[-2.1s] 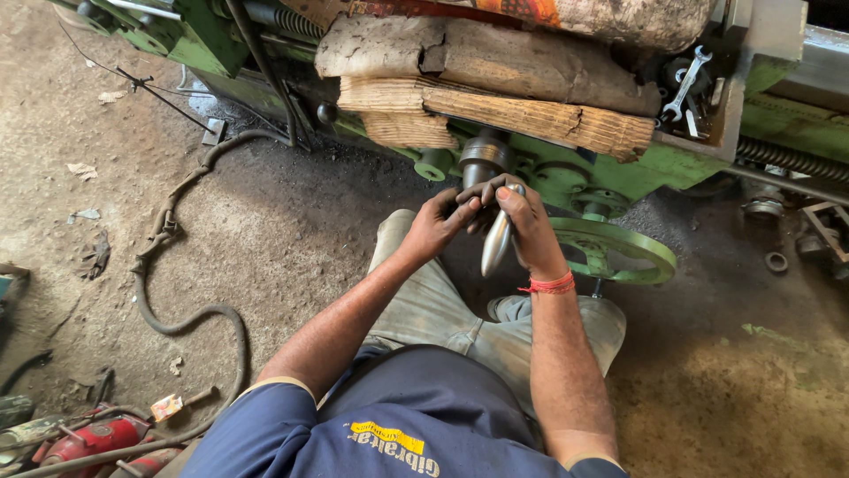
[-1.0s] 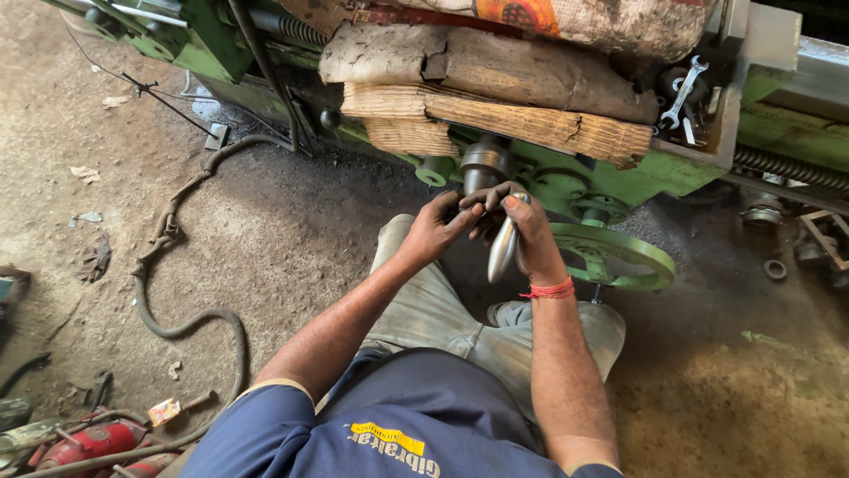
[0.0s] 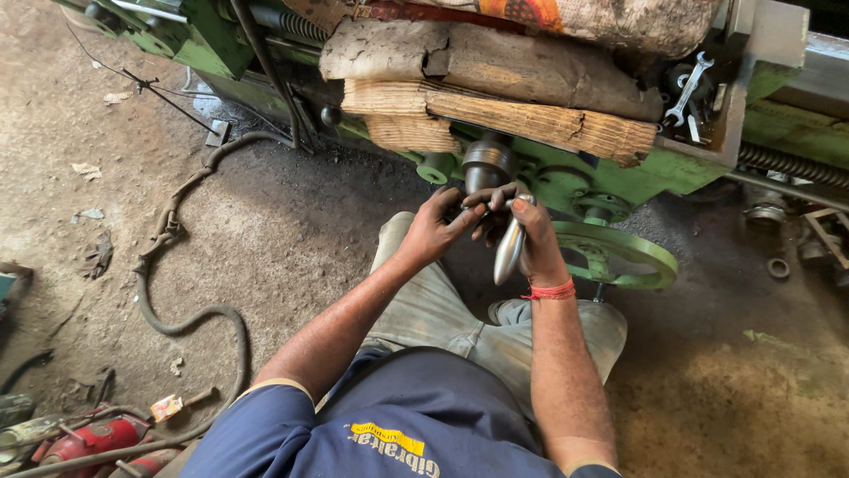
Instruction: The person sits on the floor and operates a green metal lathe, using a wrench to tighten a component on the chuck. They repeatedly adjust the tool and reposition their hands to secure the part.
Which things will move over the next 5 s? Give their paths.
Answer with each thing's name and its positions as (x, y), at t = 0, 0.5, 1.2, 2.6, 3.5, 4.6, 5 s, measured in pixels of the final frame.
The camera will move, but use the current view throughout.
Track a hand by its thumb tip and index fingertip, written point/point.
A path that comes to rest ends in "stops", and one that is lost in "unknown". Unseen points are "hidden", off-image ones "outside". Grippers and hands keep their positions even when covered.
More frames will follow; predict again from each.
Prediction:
steel ball crank handle: (515, 206) (508, 217) (635, 57) outside outside outside outside
left hand: (479, 211)/(464, 210) (472, 224)/(455, 219) (601, 72)/(580, 69) (635, 13)/(615, 11) outside outside outside
right hand: (520, 201)/(497, 205) (515, 220)/(489, 220) (672, 32)/(635, 48) outside outside outside outside

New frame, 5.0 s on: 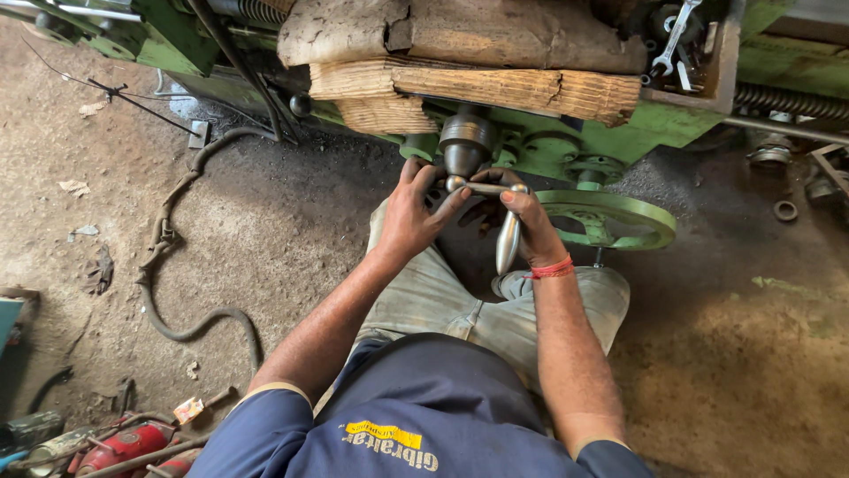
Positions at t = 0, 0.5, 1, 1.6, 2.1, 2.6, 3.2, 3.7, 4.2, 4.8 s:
steel ball crank handle: (492, 189) outside outside outside outside outside outside outside outside outside
left hand: (464, 198)/(443, 178) outside outside outside outside outside outside outside outside outside
right hand: (505, 200)/(474, 184) outside outside outside outside outside outside outside outside outside

